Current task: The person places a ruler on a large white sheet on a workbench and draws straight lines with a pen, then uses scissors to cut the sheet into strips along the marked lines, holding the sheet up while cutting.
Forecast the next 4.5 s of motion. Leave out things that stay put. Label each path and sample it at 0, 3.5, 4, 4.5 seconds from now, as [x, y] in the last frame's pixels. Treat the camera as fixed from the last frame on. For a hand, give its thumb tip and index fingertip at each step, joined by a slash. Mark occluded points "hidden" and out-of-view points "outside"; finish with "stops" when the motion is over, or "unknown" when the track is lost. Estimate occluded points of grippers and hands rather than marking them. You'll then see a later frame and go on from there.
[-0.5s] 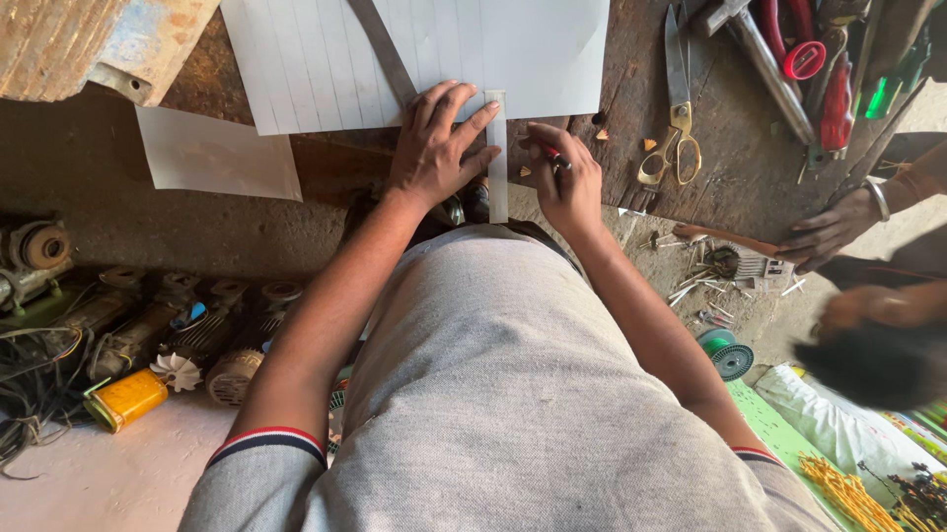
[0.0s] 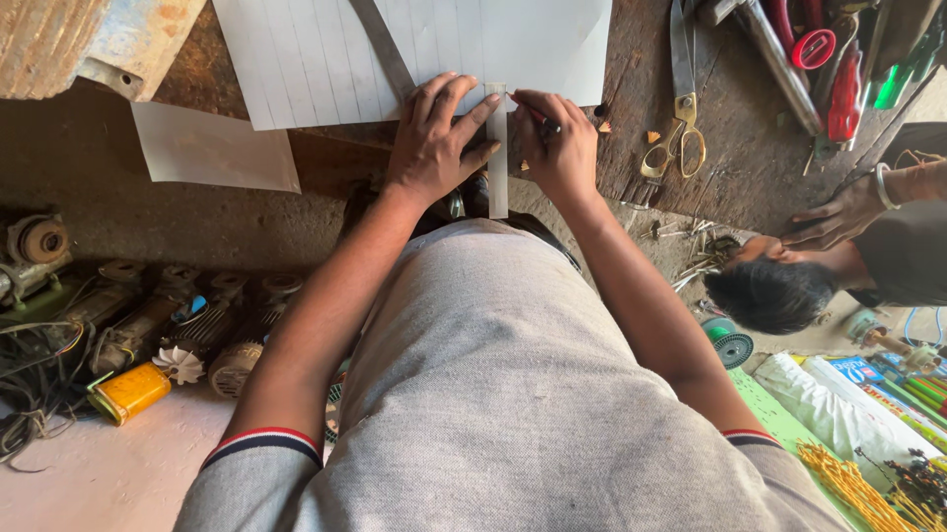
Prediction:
narrow white template strip: [497, 151] hidden hidden outside
red pen: [539, 118] [534, 18] outside outside
right hand: [523, 114]/[521, 98] outside unknown

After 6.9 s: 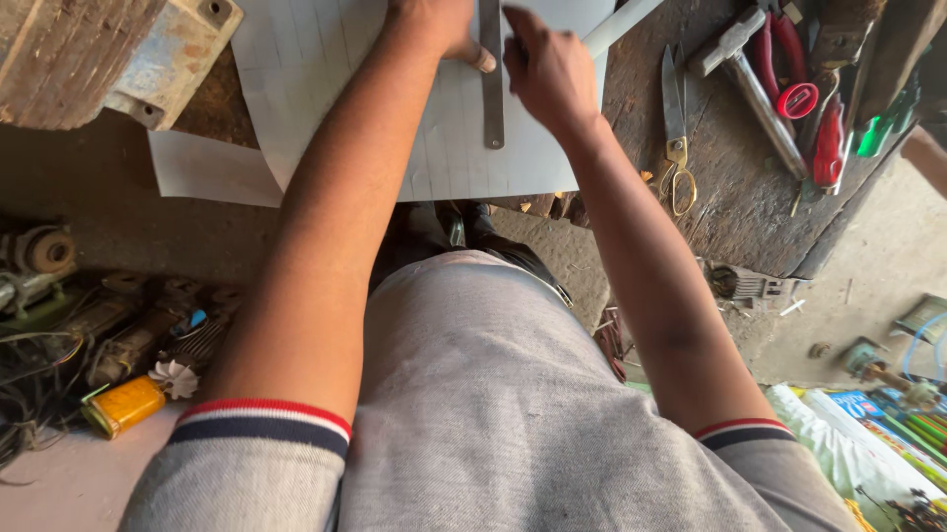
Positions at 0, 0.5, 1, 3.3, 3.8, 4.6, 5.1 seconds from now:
large white lined sheet: [436, 74] [436, 74] [436, 74] [436, 74] [436, 74] [436, 74] [418, 68]
steel ruler: hidden hidden [485, 92] hidden [494, 153] [499, 122] [579, 44]
red pen: [518, 47] [532, 112] [545, 171] [543, 163] hidden hidden hidden

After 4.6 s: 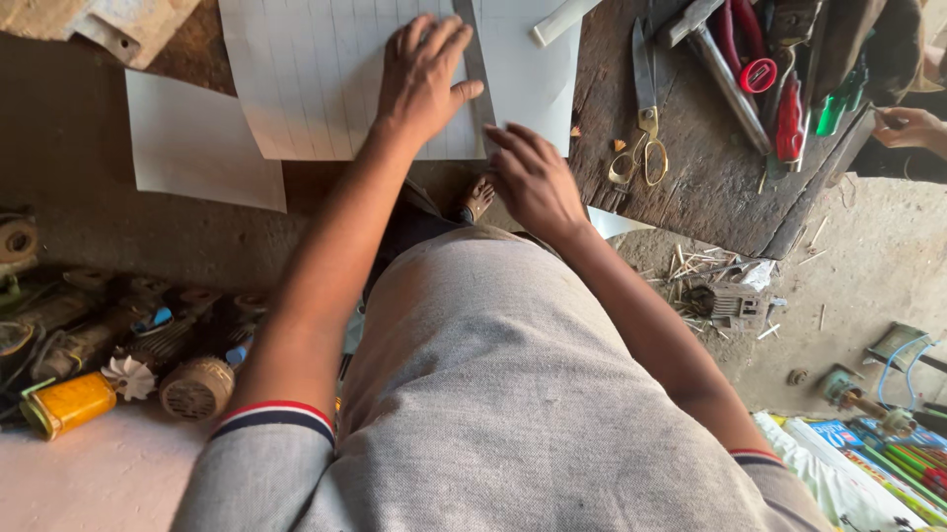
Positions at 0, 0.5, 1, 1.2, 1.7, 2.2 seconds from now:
large white lined sheet: [392, 62] [393, 26] outside outside outside outside
steel ruler: [475, 62] outside outside stops
brass-handled scissors: [647, 118] [647, 118] [647, 118] [647, 118] [629, 162] outside
left hand: [476, 89]/[458, 19] [372, 104]/[354, 57] [377, 72]/[366, 21] [375, 48]/[362, 2] [367, 17]/outside [370, 24]/outside
right hand: [486, 174]/[496, 160] [531, 61]/[547, 50] outside [680, 43]/[696, 44] [599, 185]/[612, 195] outside/[554, 33]

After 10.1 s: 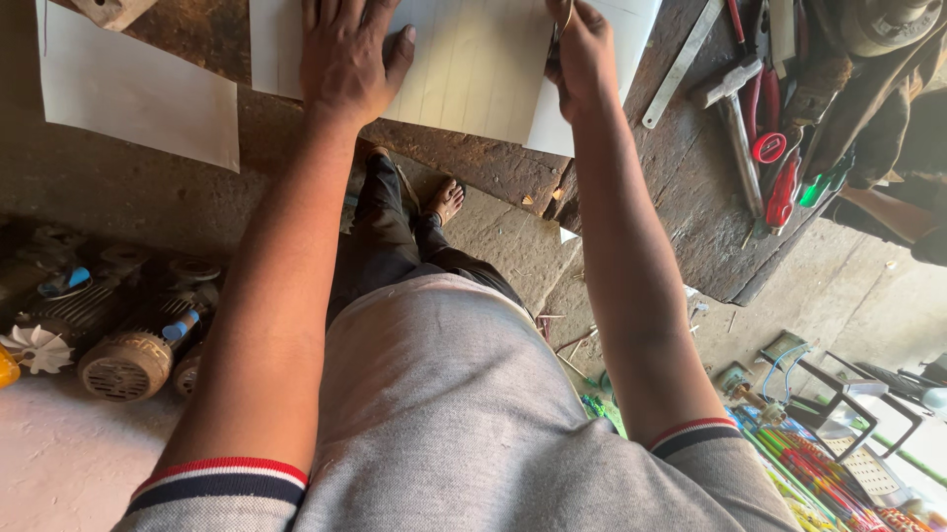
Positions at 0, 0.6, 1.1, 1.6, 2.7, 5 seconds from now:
large white lined sheet: [429, 52] [428, 50] [426, 48] outside [447, 39] hidden
brass-handled scissors: [565, 12] outside [605, 54] [641, 107] [571, 242] [526, 184]
left hand: [412, 29]/outside [411, 26]/outside [408, 27]/outside [491, 62]/[482, 4] [439, 166]/[440, 94] unknown
right hand: outside/[537, 9] outside outside [607, 143]/[615, 161] [555, 282]/[562, 294] [513, 219]/[508, 237]

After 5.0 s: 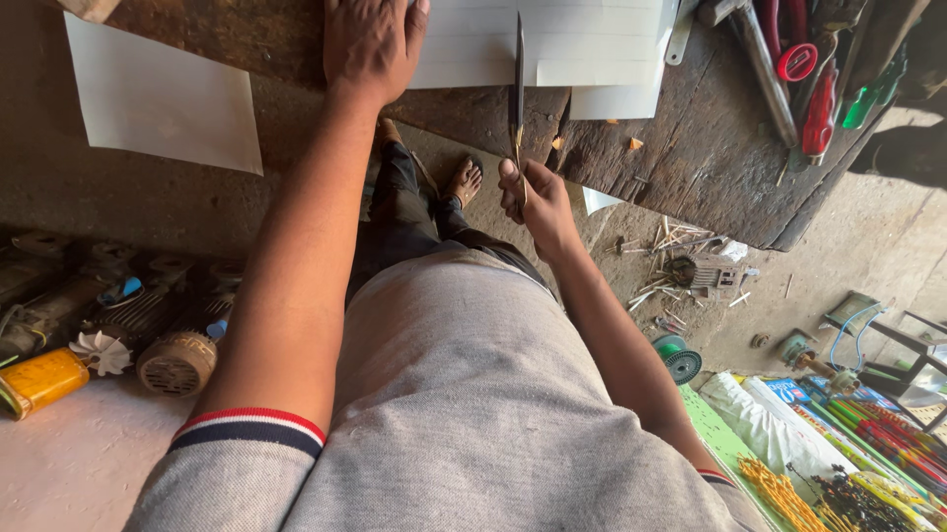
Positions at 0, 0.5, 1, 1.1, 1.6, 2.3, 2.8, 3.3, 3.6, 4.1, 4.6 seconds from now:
large white lined sheet: hidden hidden [484, 22] [483, 19] [482, 12] outside outside stops
brass-handled scissors: [516, 130] [518, 103] [518, 76] [516, 79] [516, 52] outside outside outside outside outside outside
right hand: [506, 168]/[505, 191] [505, 139]/[507, 166] [504, 107]/[507, 139] [501, 108]/[507, 141] [499, 75]/[501, 108] [500, 17]/[496, 51] outside/[501, 37] [504, 13]/[502, 53] [503, 10]/[510, 55] outside/[494, 35] outside/[497, 4]

